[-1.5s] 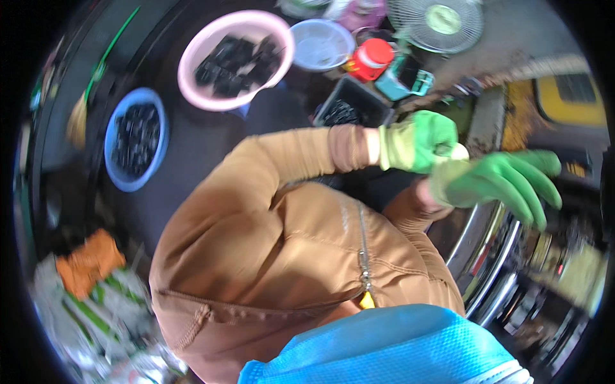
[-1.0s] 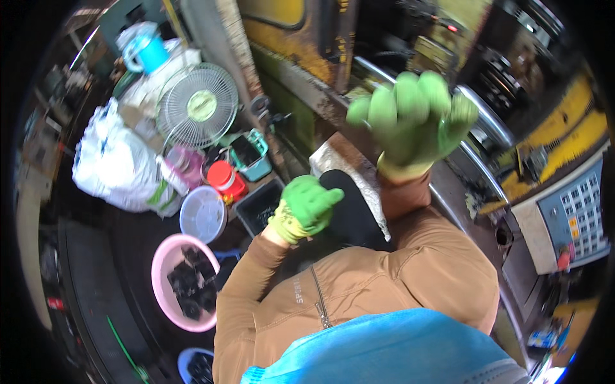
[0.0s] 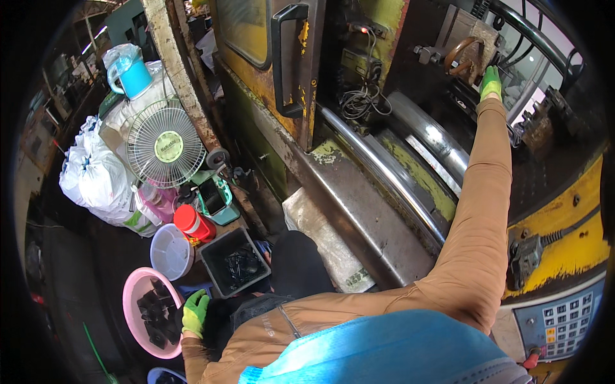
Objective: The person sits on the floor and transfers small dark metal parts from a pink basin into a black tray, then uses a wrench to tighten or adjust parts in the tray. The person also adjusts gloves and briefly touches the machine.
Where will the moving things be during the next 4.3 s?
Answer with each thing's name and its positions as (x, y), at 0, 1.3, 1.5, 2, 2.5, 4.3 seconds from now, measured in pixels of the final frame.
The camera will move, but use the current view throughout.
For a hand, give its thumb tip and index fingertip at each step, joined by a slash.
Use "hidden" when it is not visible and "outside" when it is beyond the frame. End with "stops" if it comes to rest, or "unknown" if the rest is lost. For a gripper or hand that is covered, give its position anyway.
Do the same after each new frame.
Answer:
yellow sliding machine door with window: (267, 53) (267, 53) (267, 53) (267, 53) (267, 53) (366, 134)
black molded flanged part: hidden hidden hidden (513, 54) (248, 193) hidden
green work glove: (195, 313) (195, 304) (199, 300) (189, 311) (222, 253) (233, 302)
left hand: (206, 298)/(203, 291) (209, 290)/(206, 282) (214, 288)/(210, 280) (202, 294)/(198, 286) (217, 217)/(235, 194) (244, 300)/(246, 293)
right hand: (487, 67)/(491, 65) (483, 55)/(483, 59) (484, 54)/(488, 56) (487, 39)/(491, 35) (301, 173)/(264, 178) (361, 211)/(393, 206)

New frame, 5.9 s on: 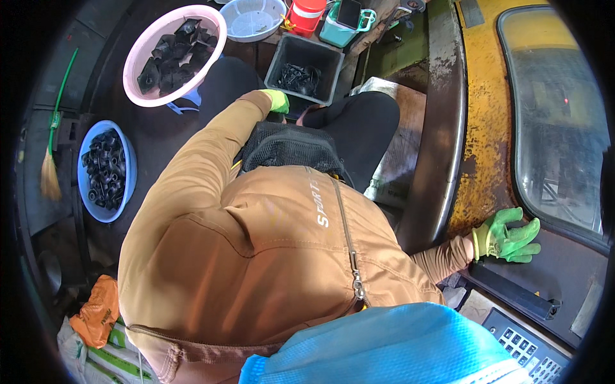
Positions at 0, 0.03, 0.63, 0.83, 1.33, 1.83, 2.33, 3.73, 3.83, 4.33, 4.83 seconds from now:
green work glove: (276, 101) (275, 101) (274, 102) (273, 103) (272, 103) (273, 103) (272, 103) (283, 18) (285, 17) (273, 23) (270, 37)
left hand: (289, 125)/(286, 117) (288, 127)/(285, 117) (284, 124)/(283, 116) (284, 125)/(282, 117) (286, 123)/(280, 118) (282, 118)/(285, 114) (281, 116)/(283, 114) (299, 2)/(295, 4) (301, 1)/(296, 3) (289, 16)/(279, 12) (274, 38)/(272, 39)
right hand: (524, 210)/(536, 218) (524, 212)/(536, 220) (524, 211)/(535, 220) (525, 211)/(536, 219) (524, 216)/(536, 221) (521, 213)/(535, 219) (520, 212)/(535, 220) (305, 54)/(305, 44) (306, 60)/(306, 49) stops

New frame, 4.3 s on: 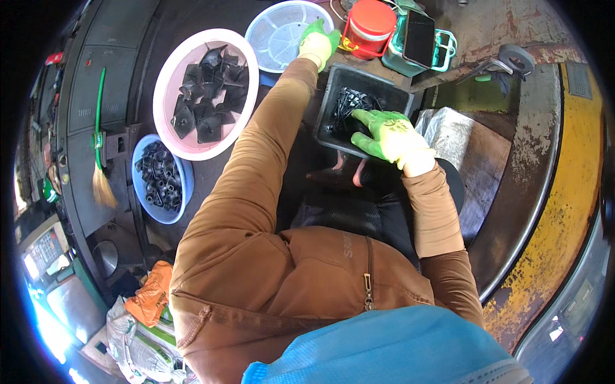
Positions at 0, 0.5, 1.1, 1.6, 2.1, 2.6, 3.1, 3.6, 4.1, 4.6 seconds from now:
pale blue plastic strainer basket: (287, 36) (302, 29) stops
green work glove: (319, 43) (319, 58) (320, 71) (330, 119) (356, 140) (480, 143) (419, 158) (415, 152) stops
handful of black parts: hidden hidden hidden hidden hidden hidden hidden hidden (233, 110) (207, 107)
left hand: (339, 34)/(325, 26) (324, 61)/(323, 60) (309, 28)/(359, 37) (316, 92)/(362, 75) (384, 152)/(407, 143) (212, 131)/(215, 110) (223, 117)/(204, 105) (219, 120)/(216, 110) (226, 113)/(222, 114) (201, 99)/(197, 95)
right hand: (359, 138)/(359, 114) (360, 138)/(360, 115) (378, 74)/(385, 64) (381, 71)/(368, 68) (395, 91)/(389, 83) (503, 133)/(485, 126) (463, 131)/(454, 130) (453, 124)/(447, 124) stops

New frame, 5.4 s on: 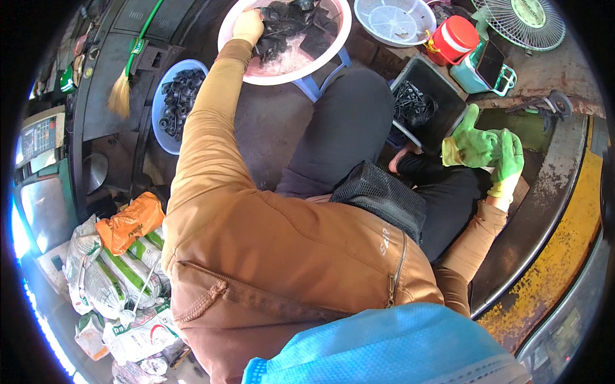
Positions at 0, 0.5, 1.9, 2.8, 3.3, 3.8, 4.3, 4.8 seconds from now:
left hand: (259, 17)/(261, 17) (351, 16)/(353, 15) (273, 61)/(258, 47) (280, 56)/(268, 52) (267, 49)/(265, 36) (289, 59)/(291, 52) (261, 19)/(247, 22) (257, 22)/(244, 25)

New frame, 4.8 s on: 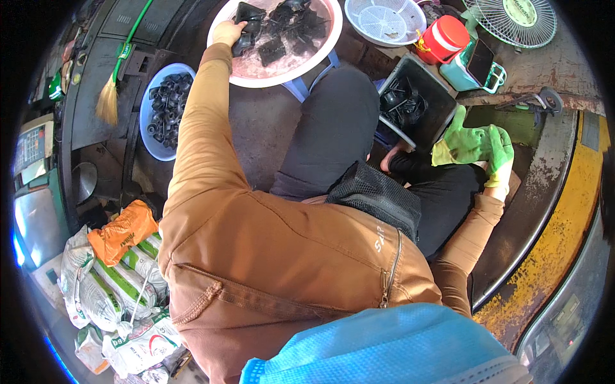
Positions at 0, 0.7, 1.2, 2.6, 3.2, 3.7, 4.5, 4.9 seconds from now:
handful of black parts: (246, 29) (248, 20) (308, 24) (408, 107) (408, 107) (408, 107) (408, 107) hidden
handful of black parts: hidden hidden hidden hidden (280, 41) (258, 15) (317, 33) (417, 114)
left hand: (246, 23)/(233, 27) (246, 20)/(232, 23) (325, 6)/(308, 3) (296, 44)/(288, 30) (277, 29)/(277, 23) (253, 13)/(252, 13) (323, 14)/(322, 14) (423, 98)/(425, 97)

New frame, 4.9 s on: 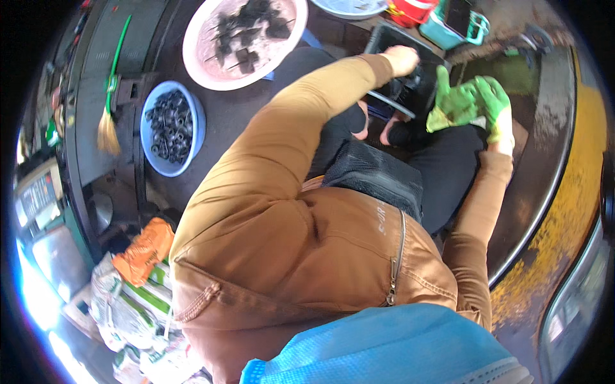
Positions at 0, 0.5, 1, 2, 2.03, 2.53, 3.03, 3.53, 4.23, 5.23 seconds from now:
handful of black parts: hidden hidden (226, 42) (223, 39) (223, 38) (230, 36) (229, 29) (250, 16) (404, 50) (391, 55)
left hand: (410, 64)/(412, 63) (253, 40)/(250, 40) (255, 44)/(248, 30) (214, 42)/(213, 35) (214, 41)/(213, 35) (222, 38)/(224, 30) (224, 33)/(225, 31) (235, 20)/(234, 18) (387, 44)/(398, 45) (269, 27)/(243, 13)

